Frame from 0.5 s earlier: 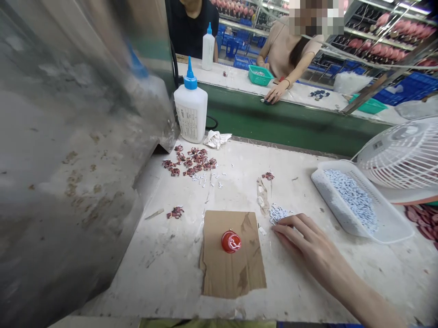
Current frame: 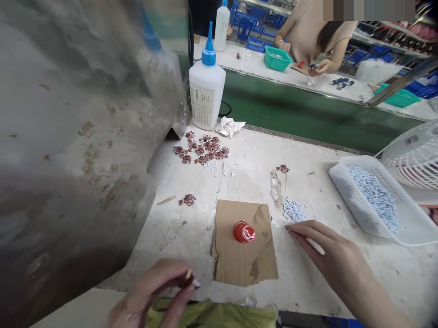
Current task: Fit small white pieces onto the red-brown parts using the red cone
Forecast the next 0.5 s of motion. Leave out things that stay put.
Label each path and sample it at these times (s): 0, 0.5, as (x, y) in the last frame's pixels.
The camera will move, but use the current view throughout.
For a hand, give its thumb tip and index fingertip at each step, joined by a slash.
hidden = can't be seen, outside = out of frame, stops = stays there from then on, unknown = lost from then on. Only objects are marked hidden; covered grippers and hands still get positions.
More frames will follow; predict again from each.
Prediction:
tiny white piece: (286, 227) (258, 233)
right hand: (296, 234)/(288, 231) (266, 234)/(260, 239)

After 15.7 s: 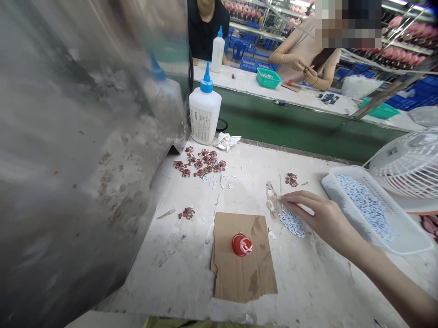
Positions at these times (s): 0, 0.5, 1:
right hand: (289, 205)/(283, 205) (284, 205)/(281, 211) (271, 233)/(269, 236)

